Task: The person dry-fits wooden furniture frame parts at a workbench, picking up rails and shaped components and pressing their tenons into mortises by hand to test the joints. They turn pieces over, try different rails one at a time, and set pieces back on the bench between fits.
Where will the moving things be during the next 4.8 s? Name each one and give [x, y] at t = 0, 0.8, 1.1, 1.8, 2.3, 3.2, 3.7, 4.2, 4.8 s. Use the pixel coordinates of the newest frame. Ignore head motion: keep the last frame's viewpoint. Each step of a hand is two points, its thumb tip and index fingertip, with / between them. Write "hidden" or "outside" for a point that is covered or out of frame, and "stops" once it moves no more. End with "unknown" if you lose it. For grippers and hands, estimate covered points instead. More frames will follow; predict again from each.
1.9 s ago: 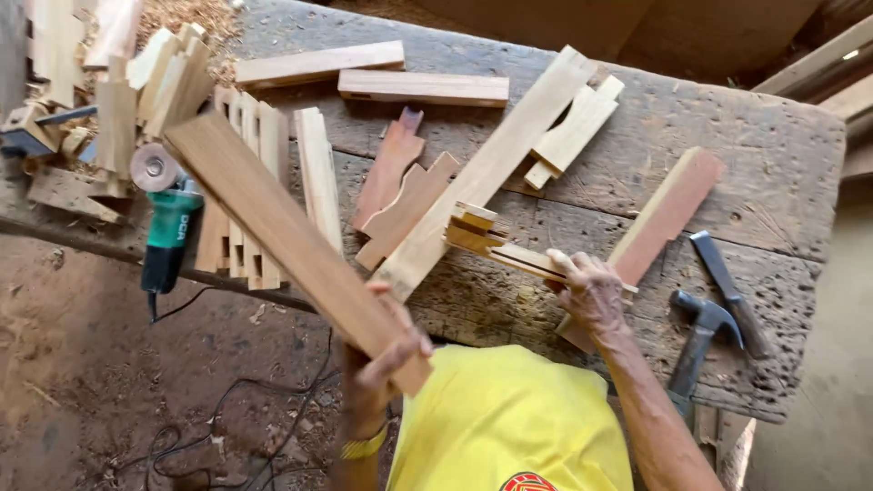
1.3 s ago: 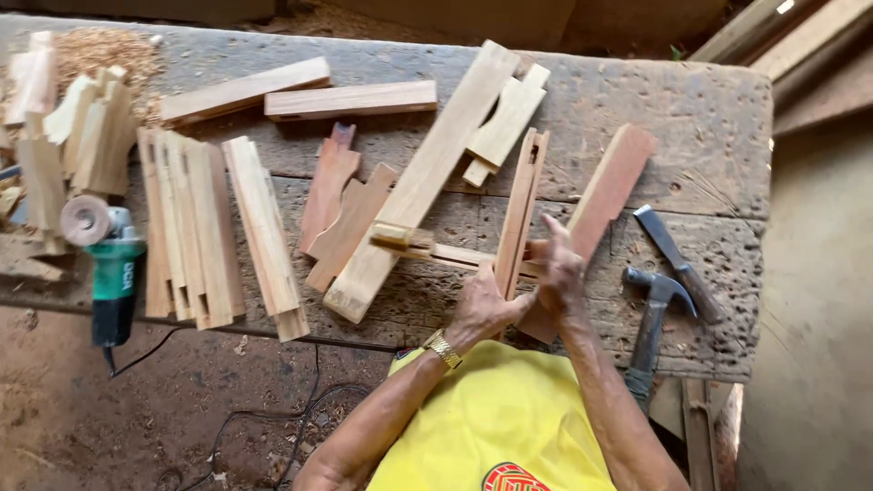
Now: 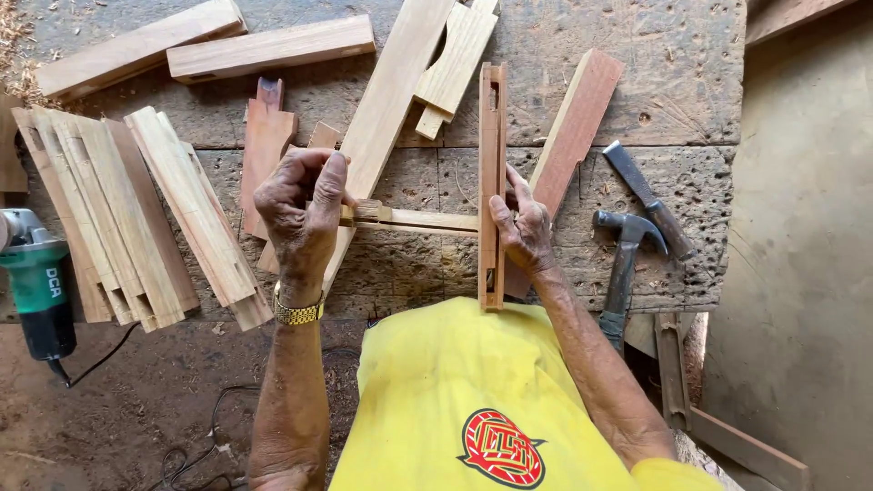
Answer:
reddish-brown mortised rail: [492, 187] [495, 188] [500, 189] [478, 178] [501, 187] [513, 183] [504, 188] [498, 197] [343, 205]
L-shaped pale wooden frame assembly: [409, 218] [414, 223] [406, 227] [411, 218] [401, 223] [412, 214] [415, 212] [409, 223] [389, 243]
left hand: [340, 156]/[344, 161] [343, 164]/[342, 167] [368, 211]/[343, 181] [363, 169]/[337, 138] [345, 182]/[323, 149] [346, 151]/[328, 157] [372, 160]/[348, 159] [363, 213]/[329, 189] [273, 281]/[304, 205]
right hand: [498, 199]/[505, 164] [502, 197]/[506, 164] [508, 203]/[507, 163] [478, 238]/[491, 164] [514, 199]/[467, 181] [520, 161]/[503, 183] [527, 151]/[488, 181] [488, 172]/[453, 191] [346, 283]/[344, 243]

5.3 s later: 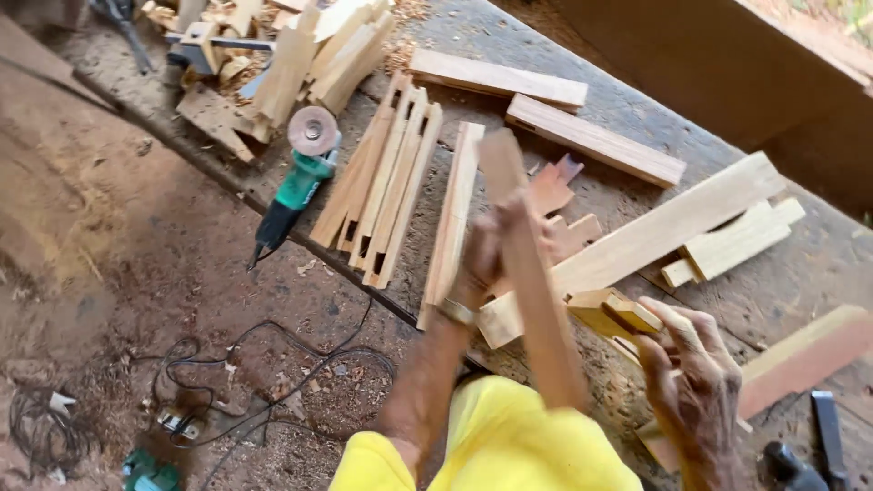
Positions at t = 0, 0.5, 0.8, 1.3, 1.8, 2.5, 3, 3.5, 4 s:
reddish-brown mortised rail: [532, 266] [442, 216] [483, 185] [467, 198] stops
reddish-brown mortised rail: hidden hidden hidden [412, 194] [410, 186] [413, 202] [551, 231] [534, 321] [569, 360]
L-shaped pale wooden frame assembly: [630, 327] [632, 331] [631, 324] [630, 331] [632, 340] [632, 340] [628, 334] [631, 317] [626, 306]
bunch of pale mortised rails: [391, 180] [391, 180] [391, 180] [391, 123] [381, 128] stops
left hand: [491, 218]/[527, 200] [455, 223]/[428, 183] [521, 192]/[466, 152] [382, 183]/[352, 156] [398, 258]/[381, 233] [376, 262]/[369, 260] [574, 352]/[570, 314] [508, 367]/[510, 341] [504, 353]/[537, 327]
right hand: [639, 338]/[648, 303] [632, 332]/[658, 317] [634, 328]/[660, 312] [636, 329]/[662, 319] [621, 336]/[674, 303] [834, 418]/outside [656, 370]/[669, 344] [661, 375]/[667, 339] [658, 373]/[665, 333]

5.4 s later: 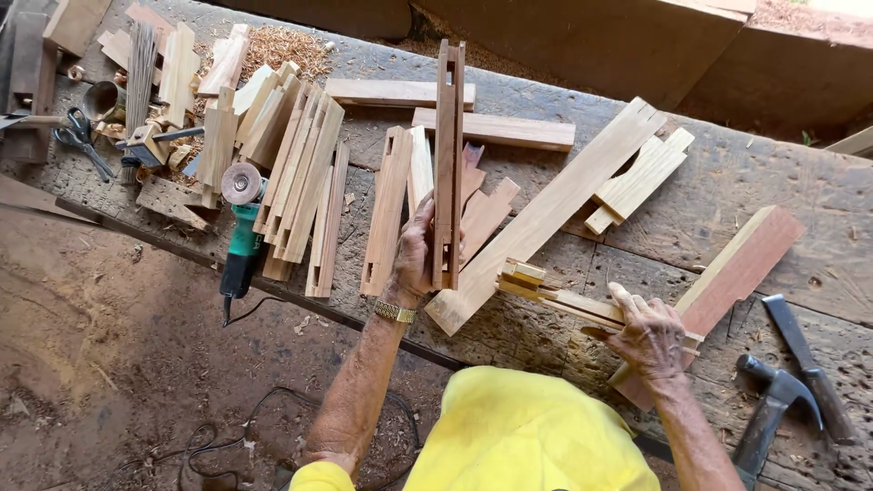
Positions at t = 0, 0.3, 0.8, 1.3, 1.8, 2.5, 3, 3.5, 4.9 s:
reddish-brown mortised rail: [447, 164] [445, 168] [445, 176] [474, 166] [468, 176] [582, 131] [746, 250] [689, 247] [663, 223]
left hand: [428, 201]/[444, 189] [427, 208]/[444, 198] [426, 229]/[440, 201] [439, 222]/[452, 194] [454, 207]/[473, 210] [520, 220]/[514, 157] [528, 280]/[524, 177] [546, 263]/[536, 220] [559, 245]/[541, 165]
right hand: [587, 326]/[611, 285] [551, 338]/[607, 259] [576, 291]/[620, 251] [540, 313]/[586, 242] [533, 312]/[564, 244] [633, 278]/[670, 201] [756, 241]/[734, 250] [706, 229]/[677, 247] [658, 199]/[640, 216]

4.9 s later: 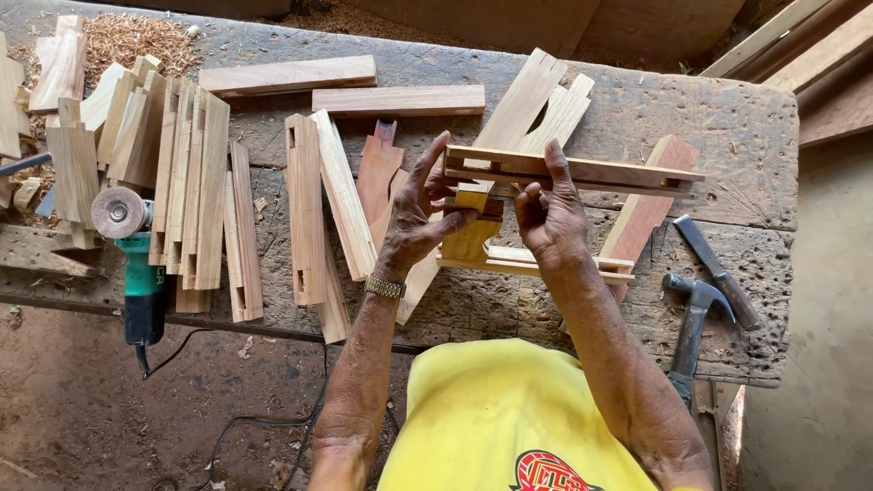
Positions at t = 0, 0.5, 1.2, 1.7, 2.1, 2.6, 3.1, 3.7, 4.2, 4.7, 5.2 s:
reddish-brown mortised rail: [570, 172] [571, 172] [561, 169] [551, 176] [562, 171] [562, 171] [591, 195] [570, 226] [577, 237] [568, 243] [570, 232]
L-shaped pale wooden frame assembly: [498, 256] [499, 255] [494, 259] [492, 259] [492, 257] [491, 255] [489, 252] [496, 253] [502, 234] [503, 234] [444, 243]
left hand: [475, 214]/[442, 134] [474, 216]/[448, 143] [468, 214]/[435, 143] [462, 217]/[431, 148] [464, 214]/[433, 149] [470, 202]/[421, 126] [455, 194]/[455, 159] [463, 238]/[460, 200] [466, 250]/[466, 224] [451, 255]/[457, 225] [459, 247]/[460, 220]
right hand: [560, 149]/[549, 168] [553, 154]/[544, 172] [518, 158]/[534, 176] [512, 164]/[525, 181] [510, 167]/[523, 180] [539, 176]/[527, 173] [546, 231]/[551, 207] [521, 263]/[545, 220] [566, 292]/[559, 227] [541, 337]/[576, 301] [686, 293]/[717, 245]

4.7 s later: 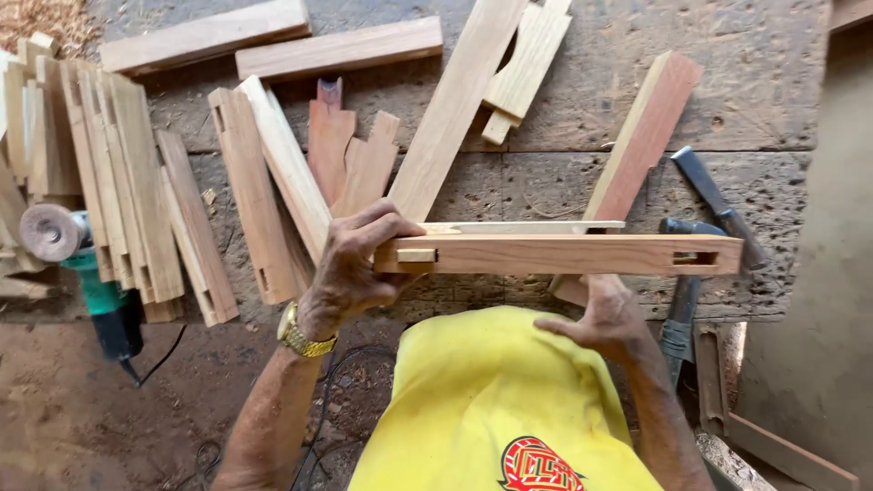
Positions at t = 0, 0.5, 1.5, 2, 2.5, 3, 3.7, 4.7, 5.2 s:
reddish-brown mortised rail: [559, 254] [560, 246] [579, 274] [610, 273] [610, 273] [610, 273] [610, 273] [610, 273] [572, 204]
L-shaped pale wooden frame assembly: [484, 228] [421, 247] [482, 247] [482, 247] [482, 247] [482, 247] [482, 247] [482, 247] [489, 247]
tan shaped board with tenons: [368, 170] [368, 170] [378, 170] [289, 180] [724, 367] [753, 314] [665, 322] [628, 258] [645, 269]
left hand: [425, 269]/[427, 238] [434, 257]/[430, 229] [396, 198]/[358, 184] [267, 222]/[258, 177] [806, 394]/[783, 391] [672, 406]/[660, 311] [635, 339]/[621, 360] [460, 192]/[361, 146] [457, 190]/[438, 172]
right hand: [536, 325]/[571, 278] [696, 282]/[732, 218] [815, 274]/[709, 207] [761, 292]/[757, 292] [776, 379]/[712, 351] [776, 352]/[772, 256] [701, 321]/[695, 287] [623, 238]/[684, 239] [624, 211]/[601, 211]

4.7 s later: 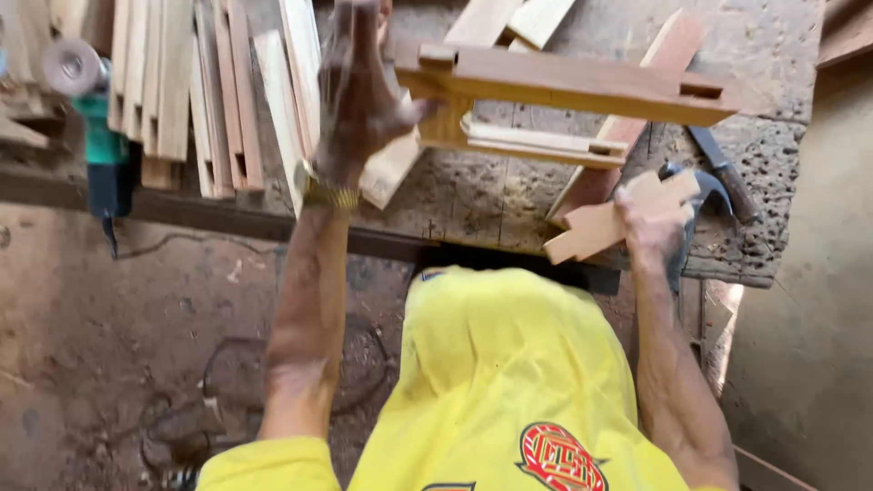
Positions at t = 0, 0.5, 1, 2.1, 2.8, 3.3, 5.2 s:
reddish-brown mortised rail: [566, 79] [569, 70] [612, 22] outside hidden [693, 34] hidden
L-shaped pale wooden frame assembly: [498, 139] [490, 145] [496, 139] [476, 141] [461, 131] [482, 147] [492, 149]
left hand: [468, 77]/outside [466, 80]/[452, 68] [479, 72]/[430, 53] [451, 65]/[424, 58] [433, 44]/[416, 62] [431, 77]/[409, 89] [337, 210]/[289, 188]
right hand: [621, 193]/[681, 203] [619, 109]/[598, 117] [667, 31]/[644, 16] [574, 39]/[626, 21] outside [720, 22]/[730, 40] unknown

